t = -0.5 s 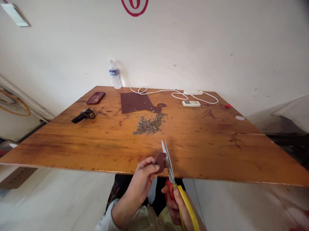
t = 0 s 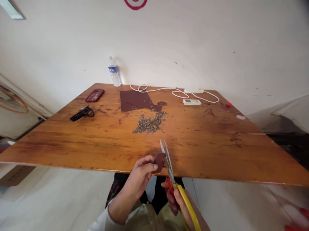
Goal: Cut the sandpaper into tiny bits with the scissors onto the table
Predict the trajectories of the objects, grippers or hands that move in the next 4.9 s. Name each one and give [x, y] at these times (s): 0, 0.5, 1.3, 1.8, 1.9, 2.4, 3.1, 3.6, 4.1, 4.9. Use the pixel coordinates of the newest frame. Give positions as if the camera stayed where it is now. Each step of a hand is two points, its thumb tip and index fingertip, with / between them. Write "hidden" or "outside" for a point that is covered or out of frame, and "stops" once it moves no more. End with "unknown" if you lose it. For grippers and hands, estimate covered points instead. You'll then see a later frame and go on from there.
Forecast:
scissors with red and yellow handles: hidden [174, 184] [173, 183] [174, 183] [174, 183] [176, 184] [176, 184] [176, 185] [175, 184] [181, 180]
small dark red sandpaper piece: [159, 162] [158, 162] [157, 159] [158, 159] [159, 159] [159, 160] [159, 160] [158, 160] [159, 160] [156, 151]
left hand: [160, 168]/[154, 167] [159, 166]/[154, 165] [164, 158]/[158, 161] [164, 156]/[156, 161] [164, 156]/[156, 161] [165, 157]/[158, 159] [165, 155]/[159, 158] [165, 157]/[160, 160] [165, 154]/[160, 158] [162, 151]/[158, 155]

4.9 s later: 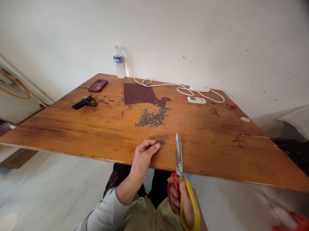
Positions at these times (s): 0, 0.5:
scissors with red and yellow handles: [180, 175] [188, 174]
left hand: [164, 145]/[160, 149] [165, 138]/[166, 142]
right hand: [180, 178]/[167, 181] [187, 177]/[174, 177]

